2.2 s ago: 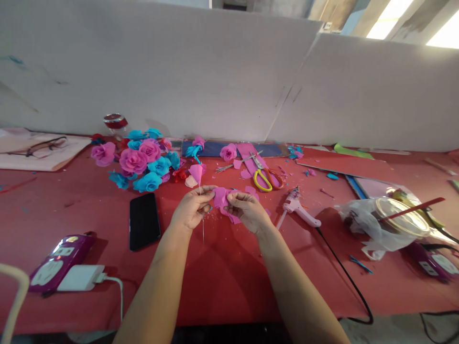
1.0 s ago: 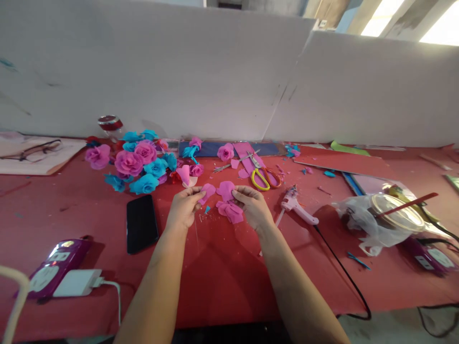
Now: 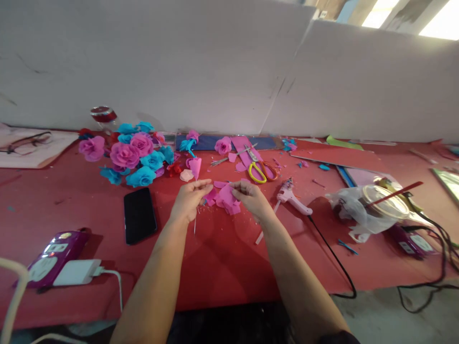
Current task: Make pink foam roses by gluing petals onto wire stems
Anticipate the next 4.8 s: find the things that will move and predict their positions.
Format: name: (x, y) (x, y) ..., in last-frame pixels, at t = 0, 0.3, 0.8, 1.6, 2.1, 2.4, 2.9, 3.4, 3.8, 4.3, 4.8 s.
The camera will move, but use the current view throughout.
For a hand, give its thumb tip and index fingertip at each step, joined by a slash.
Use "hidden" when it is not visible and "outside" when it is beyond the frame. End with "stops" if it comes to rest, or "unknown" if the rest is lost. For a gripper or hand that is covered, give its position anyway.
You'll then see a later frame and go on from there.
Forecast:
pink foam rose on wire stem: (195, 168) (212, 178) (210, 205) hidden hidden hidden hidden hidden (204, 206) (201, 208) (206, 195)
pink hot glue gun: (289, 195) (289, 195) (289, 196) (265, 238) (266, 236) (267, 231) (267, 225) (283, 197) (289, 197) stops
pink foam petal: (224, 194) (230, 209) (233, 230) (233, 232) (235, 229) (235, 231) (235, 231) (232, 228) (231, 225) (229, 223) (230, 211)
left hand: (217, 188)/(213, 182) (231, 205)/(225, 203) (233, 227)/(232, 219) (228, 231)/(230, 228) (229, 235)/(229, 229) (228, 235)/(228, 229) (229, 235)/(229, 229) (226, 233)/(226, 227) (216, 231)/(213, 228) (216, 233)/(212, 231) (224, 215)/(220, 222)
right hand: (229, 192)/(229, 189) (243, 201)/(239, 195) (293, 209)/(291, 198) (270, 248)/(270, 258) (270, 245)/(267, 252) (270, 239)/(283, 254) (268, 235)/(284, 249) (294, 203)/(289, 194) (229, 225)/(231, 217) (230, 225)/(229, 224) (229, 231)/(221, 226)

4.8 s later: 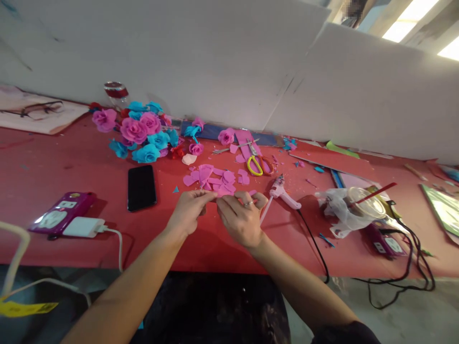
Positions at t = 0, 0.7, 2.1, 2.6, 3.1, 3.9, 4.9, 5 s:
pink foam rose on wire stem: (205, 174) (218, 148) hidden hidden (222, 156) (239, 166) (247, 168) (247, 166)
pink foam petal: (225, 191) (234, 168) (231, 140) (231, 139) hidden hidden hidden hidden
left hand: (219, 193)/(215, 200) (218, 163)/(220, 167) unknown
right hand: (222, 208)/(215, 204) (236, 166)/(233, 168) (237, 138)/(231, 140) (235, 139)/(228, 141) (240, 159)/(242, 144) (238, 170)/(238, 166) (235, 174)/(236, 165) (234, 174)/(235, 164)

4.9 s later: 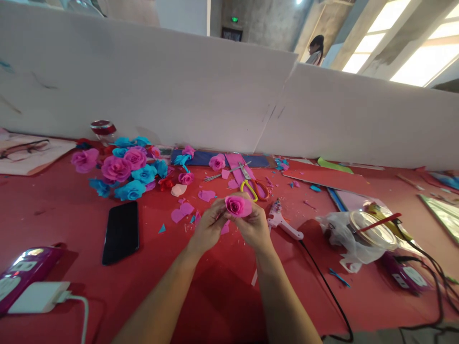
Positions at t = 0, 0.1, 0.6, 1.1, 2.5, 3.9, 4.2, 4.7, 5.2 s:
pink foam rose on wire stem: (237, 205) (236, 203) (243, 190) (255, 198) (233, 207) (220, 210) stops
pink hot glue gun: (278, 219) (278, 219) (278, 219) (278, 219) (278, 219) (293, 216) (275, 230) (253, 220) (252, 220)
left hand: (232, 212)/(237, 212) (230, 208)/(235, 210) (230, 200)/(233, 210) (241, 209)/(239, 224) (220, 203)/(227, 204) (210, 207)/(216, 204) (211, 208)/(217, 204) (214, 209)/(217, 204) (216, 209)/(218, 206)
right hand: (224, 215)/(224, 204) (223, 214)/(224, 202) (235, 203)/(234, 201) (243, 210)/(241, 204) (266, 196)/(262, 206) (292, 227)/(293, 220) (271, 239)/(262, 243) (258, 231)/(249, 240) (255, 230)/(252, 245)

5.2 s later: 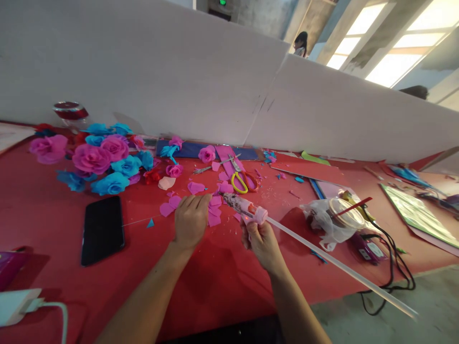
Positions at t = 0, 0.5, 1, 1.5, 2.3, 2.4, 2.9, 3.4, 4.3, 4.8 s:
pink foam rose on wire stem: (215, 202) (214, 199) (227, 197) (227, 196) (223, 193) (215, 189) (223, 191) (250, 194) (223, 201) (222, 205)
pink hot glue gun: (246, 209) (262, 203) (276, 214) stops
left hand: (208, 201)/(211, 198) (198, 196)/(205, 193) (205, 205)/(213, 201) (204, 205)/(214, 200) (204, 201)/(207, 202) (202, 200)/(205, 200) (212, 200)/(216, 200) (230, 204)/(234, 197) (216, 198)/(222, 196) (217, 201)/(221, 199)
right hand: (249, 218)/(245, 233) (268, 212)/(268, 207) (231, 207)/(221, 195) (228, 212)/(229, 196) (257, 169)/(244, 180) (236, 188)/(230, 183) (220, 207)/(214, 197) (236, 212)/(227, 203) (216, 200)/(212, 196) (219, 202)/(217, 200)

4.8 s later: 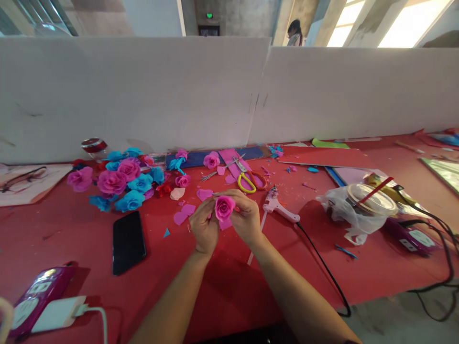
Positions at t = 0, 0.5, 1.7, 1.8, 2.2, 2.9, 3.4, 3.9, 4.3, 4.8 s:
pink foam rose on wire stem: (224, 207) (250, 185) (238, 167) (254, 165) (237, 198) (247, 223) (272, 173) (202, 169) (194, 171) (182, 171)
left hand: (220, 204)/(224, 202) (220, 202)/(223, 200) (213, 243)/(217, 246) (204, 222)/(210, 221) (219, 198)/(225, 194) (218, 199)/(227, 193) (167, 193)/(171, 189) (200, 201)/(201, 200) (195, 202)/(195, 197) (185, 201)/(184, 196)
right hand: (220, 205)/(217, 204) (231, 194)/(230, 195) (234, 190)/(228, 191) (235, 188)/(229, 188) (228, 202)/(218, 202) (235, 211)/(222, 208) (246, 188)/(243, 188) (230, 200)/(225, 194) (228, 206)/(225, 205) (213, 219)/(213, 213)

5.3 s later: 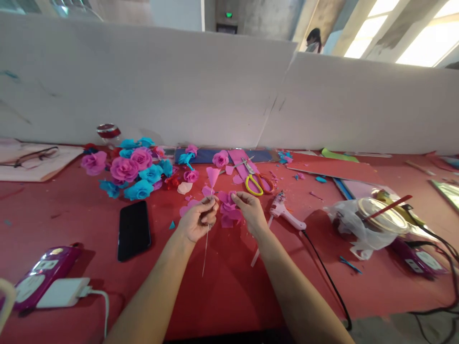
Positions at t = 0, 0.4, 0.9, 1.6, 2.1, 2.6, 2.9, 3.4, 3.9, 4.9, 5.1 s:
pink foam rose on wire stem: (213, 176) (208, 180) (198, 180) (180, 177) (200, 179) (200, 177) (199, 177) (199, 178) (210, 177) (225, 193) (220, 191)
pink foam petal: (227, 199) (228, 199) (238, 202) (214, 190) (222, 203) (220, 199) (217, 199) (219, 197) (222, 201) (228, 225) (224, 224)
left hand: (215, 201)/(214, 201) (223, 202)/(220, 200) (218, 206)/(213, 198) (201, 198)/(199, 191) (217, 199)/(215, 202) (217, 204)/(215, 208) (216, 203)/(214, 208) (213, 200)/(209, 206) (225, 208)/(218, 208) (225, 227)/(225, 219) (218, 223)/(217, 217)
right hand: (232, 195)/(231, 198) (237, 194)/(230, 196) (236, 204)/(232, 204) (218, 193)/(216, 197) (226, 201)/(224, 208) (224, 204)/(221, 200) (222, 204)/(219, 211) (225, 203)/(225, 204) (225, 202)/(225, 203) (232, 227)/(237, 232) (232, 223)/(235, 233)

